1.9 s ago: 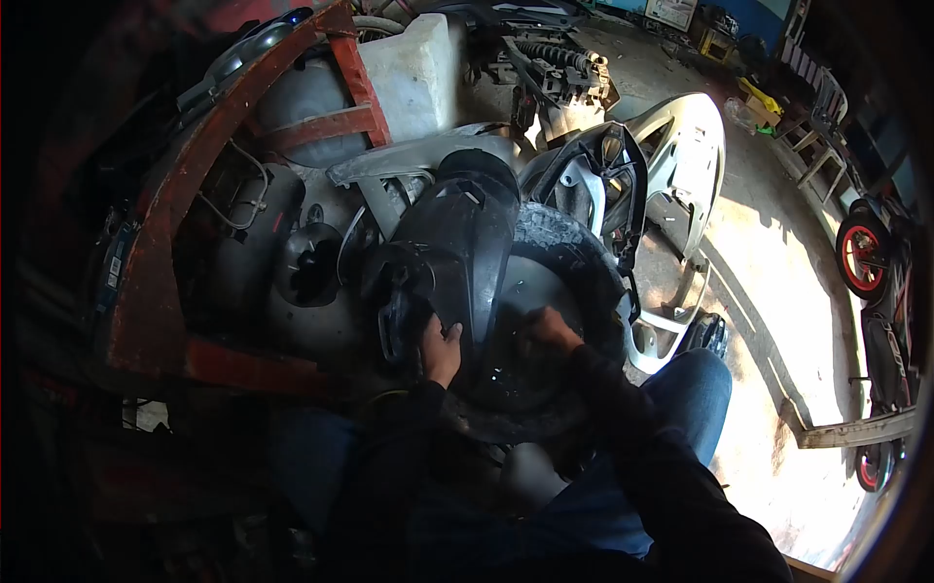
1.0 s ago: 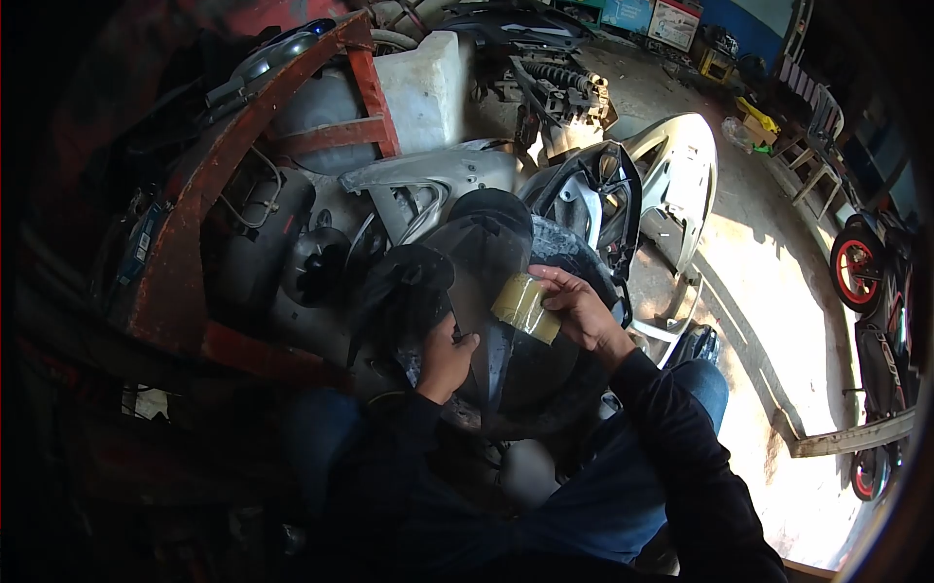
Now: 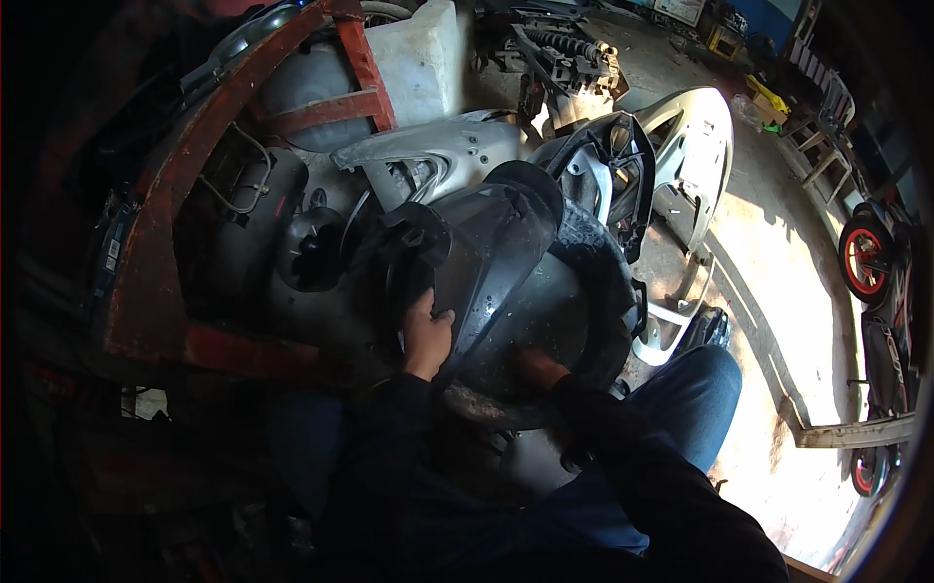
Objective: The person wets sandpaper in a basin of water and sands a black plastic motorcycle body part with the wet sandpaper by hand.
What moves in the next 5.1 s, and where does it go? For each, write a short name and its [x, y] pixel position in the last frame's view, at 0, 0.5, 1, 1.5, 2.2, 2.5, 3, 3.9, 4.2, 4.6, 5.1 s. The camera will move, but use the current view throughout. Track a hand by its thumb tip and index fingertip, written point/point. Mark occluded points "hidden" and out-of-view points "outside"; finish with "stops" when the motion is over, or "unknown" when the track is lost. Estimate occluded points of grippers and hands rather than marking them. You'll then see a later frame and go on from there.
black plastic motorcycle body part: [473, 255] [475, 254] [472, 249] [472, 242] [474, 246] [474, 241] [471, 242] [480, 229] stops
grey sandpaper with yellow backing: hidden hidden hidden hidden [540, 286] [543, 277] [545, 261] [520, 273] [525, 273] [533, 276] [524, 269]
left hand: [451, 311]/[437, 288] [463, 311]/[458, 287] [449, 300]/[437, 279] [450, 299]/[435, 280] [453, 292]/[447, 270] [445, 278]/[436, 259] [437, 283]/[430, 260] [451, 291]/[462, 266] stops
right hand: [515, 366]/[505, 356] [548, 311]/[539, 303] [544, 316]/[541, 297] [507, 330]/[500, 313] [546, 296]/[547, 293] [570, 282]/[569, 285] [577, 270]/[577, 271] [555, 273]/[542, 263] [566, 285]/[558, 263] [579, 268]/[570, 249] [567, 259]/[560, 242]

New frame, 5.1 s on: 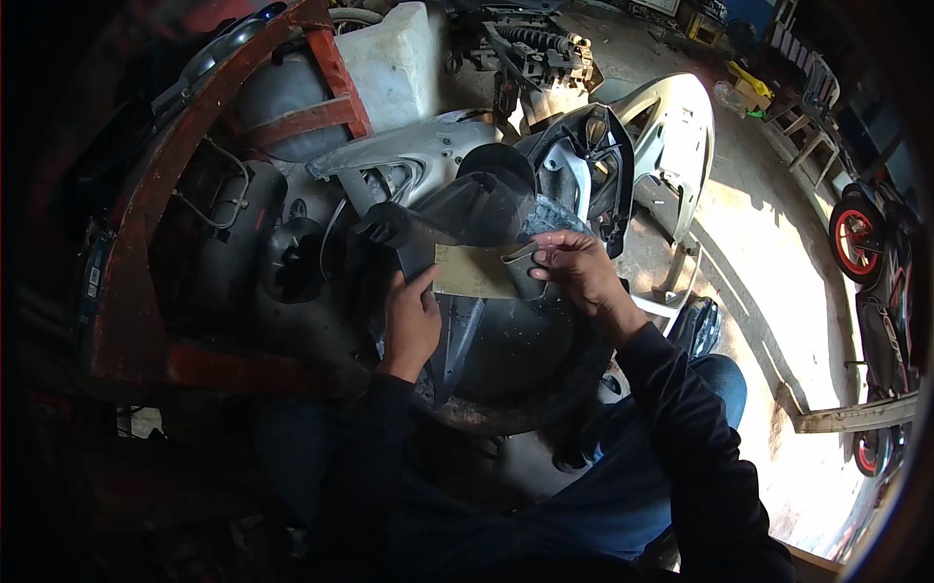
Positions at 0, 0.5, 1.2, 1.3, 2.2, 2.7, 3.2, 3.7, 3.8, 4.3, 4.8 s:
black plastic motorcycle body part: [452, 230] [451, 232] [448, 249] [447, 247] [444, 246] [445, 246] [437, 245] [439, 246] [438, 245] [434, 247] [427, 246]
grey sandpaper with yellow backing: [489, 273] [487, 276] [503, 286] [494, 294] [486, 301] [499, 298] [491, 303] [519, 314] [519, 314] [503, 297] [496, 284]
left hand: [427, 294]/[434, 268] [421, 295]/[423, 259] [427, 300]/[431, 276] [441, 302]/[441, 278] [465, 289]/[449, 286] [435, 292]/[430, 279] [426, 305]/[425, 289] [429, 306]/[428, 290] [429, 306]/[429, 289] [444, 310]/[440, 290] [459, 304]/[439, 281]
right hand: [539, 259]/[531, 241] [541, 253]/[543, 249] [519, 272]/[514, 265] [512, 274]/[506, 264] [484, 259]/[509, 269] [506, 254]/[524, 269] [489, 326]/[476, 304] [478, 358]/[474, 351] [492, 357]/[491, 355] [523, 307]/[520, 301] [519, 288]/[510, 285]

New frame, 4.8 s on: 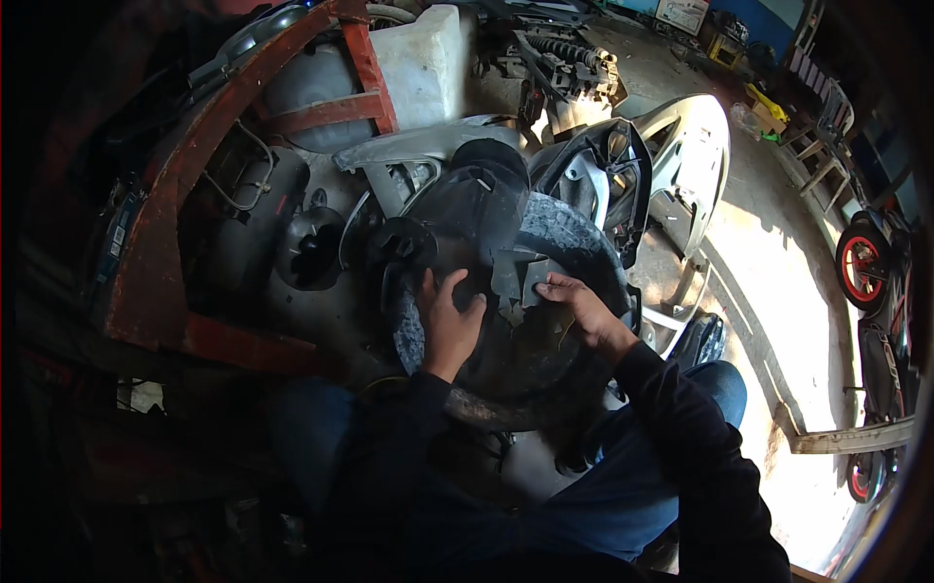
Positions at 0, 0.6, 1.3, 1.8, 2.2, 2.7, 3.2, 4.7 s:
grey sandpaper with yellow backing: [520, 281] [509, 280] [507, 277] [534, 277] [516, 296] [524, 297] [515, 282] [480, 266]
left hand: [483, 298]/[464, 275] [495, 289]/[492, 289] [482, 291]/[482, 278] [515, 312]/[500, 272] [495, 299]/[484, 259] [506, 304]/[491, 248] [504, 294]/[481, 261] [477, 309]/[476, 295]
right hand: [541, 287]/[532, 283] [540, 299]/[522, 295] [552, 287]/[530, 269] [554, 277]/[556, 261] [544, 308]/[528, 249] [541, 300]/[532, 254] [538, 293]/[529, 256] [495, 300]/[478, 273]

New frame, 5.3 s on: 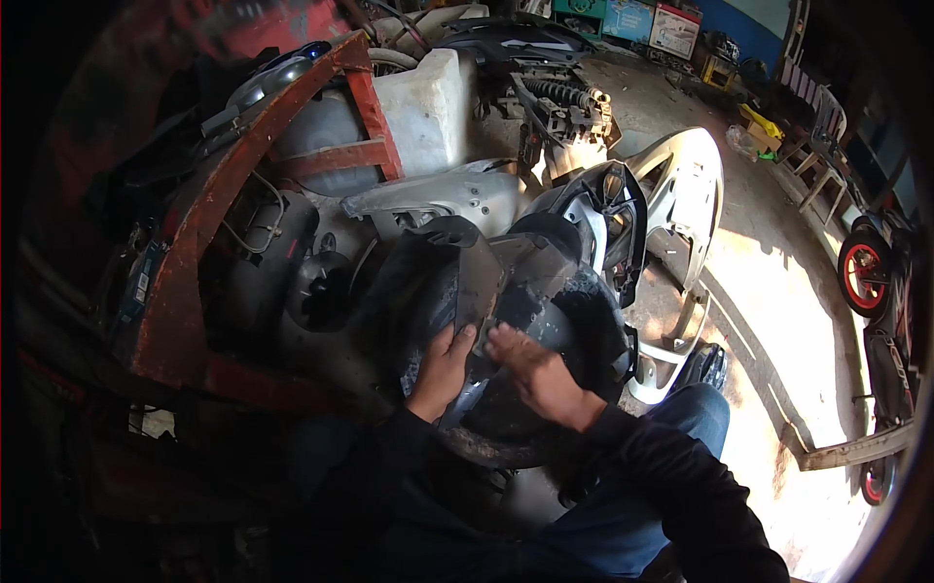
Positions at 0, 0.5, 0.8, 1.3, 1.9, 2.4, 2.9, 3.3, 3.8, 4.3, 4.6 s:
black plastic motorcycle body part: [479, 284] [469, 281] [469, 280] [467, 283] [466, 281] [471, 283] [476, 291] [459, 295] [459, 285] stops
grey sandpaper with yellow backing: [489, 334] [482, 325] [487, 326] [511, 301] [490, 321] [519, 293] [502, 329] [474, 344] [485, 305] [504, 290] [494, 306]
left hand: [472, 324]/[480, 324] [457, 322]/[470, 325] [460, 323]/[472, 330] [454, 324]/[469, 326] [450, 320]/[465, 323] [463, 322]/[477, 328] [482, 365]/[491, 331] [453, 403]/[468, 342] [441, 409]/[457, 345] [454, 402]/[474, 342] [457, 394]/[474, 329]
right hand: [513, 369]/[493, 342] [505, 357]/[486, 335] [510, 364]/[487, 338] [521, 337]/[505, 310] [511, 362]/[491, 333] [531, 327]/[519, 298] [533, 336]/[516, 313] [496, 380]/[471, 351] [502, 340]/[481, 311] [515, 320]/[500, 290] [510, 342]/[487, 318]

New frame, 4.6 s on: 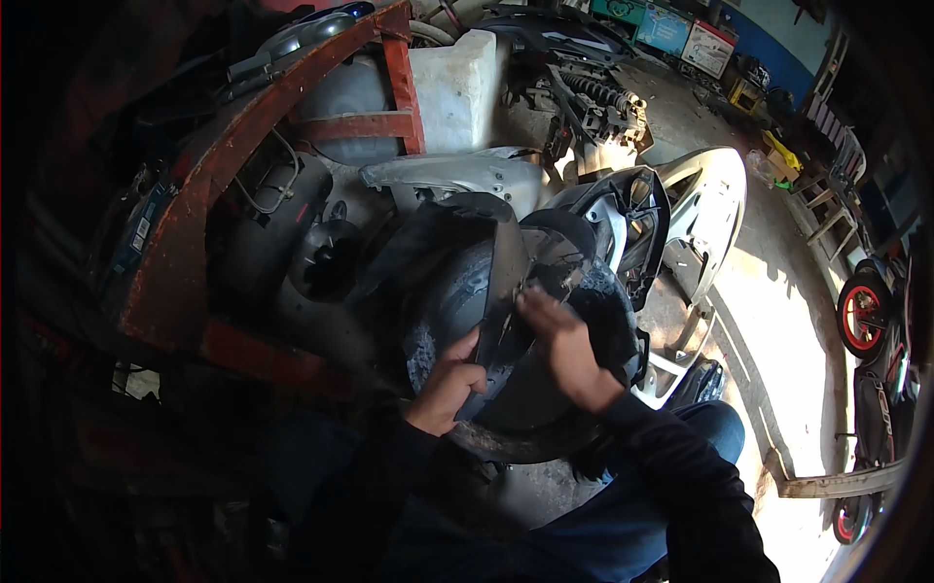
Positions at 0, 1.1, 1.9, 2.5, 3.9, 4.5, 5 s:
grey sandpaper with yellow backing: [525, 296] [522, 327] [503, 345] [497, 352] [478, 371] [507, 327] [505, 333]
left hand: [481, 385]/[503, 318] [492, 296]/[514, 300] [484, 296]/[503, 301] [483, 310]/[499, 313] [414, 294]/[513, 307] [423, 294]/[508, 309] [454, 300]/[522, 310]
right hand: [537, 335]/[518, 307] [534, 375]/[515, 339] [513, 392]/[499, 355] [512, 400]/[490, 378] [499, 416]/[474, 391] [515, 384]/[499, 350] [518, 383]/[502, 356]

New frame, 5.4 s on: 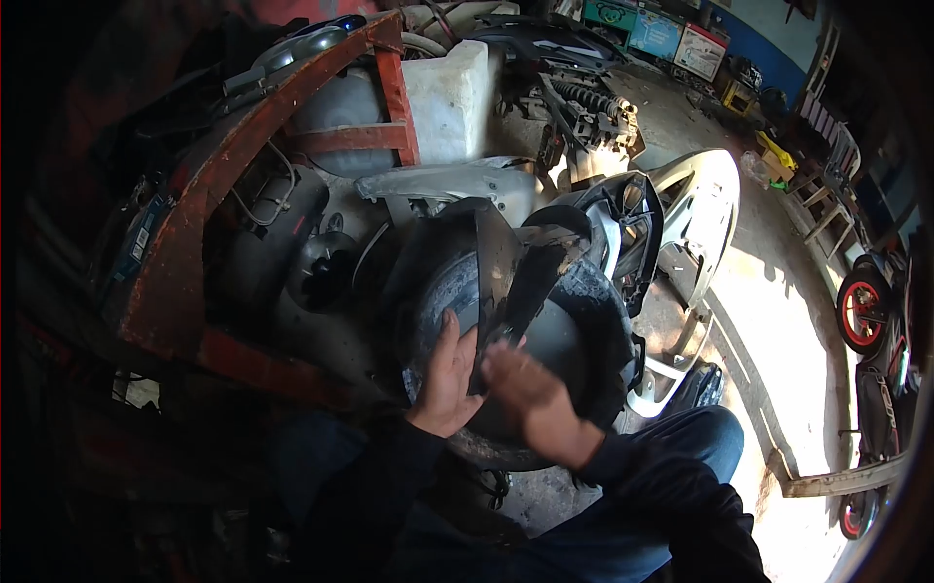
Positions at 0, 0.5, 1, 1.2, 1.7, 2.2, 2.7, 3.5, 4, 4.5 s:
grey sandpaper with yellow backing: [499, 341] [526, 297] [532, 294] [504, 331] [505, 332] [505, 346] [520, 331] [499, 352] [493, 355] [489, 352]
left hand: [431, 303]/[506, 310] [441, 315]/[510, 323] [481, 398]/[510, 345] [467, 396]/[497, 349] [465, 396]/[496, 354] [474, 399]/[504, 357] [468, 412]/[501, 377] [474, 391]/[503, 350] [474, 316]/[498, 324] [470, 316]/[495, 324]
right hand: [503, 398]/[489, 365] [532, 345]/[524, 316] [547, 332]/[530, 302] [530, 385]/[497, 362] [532, 374]/[508, 352] [536, 390]/[504, 368] [541, 375]/[515, 347] [515, 399]/[498, 367] [505, 416]/[483, 380] [503, 420]/[478, 394]

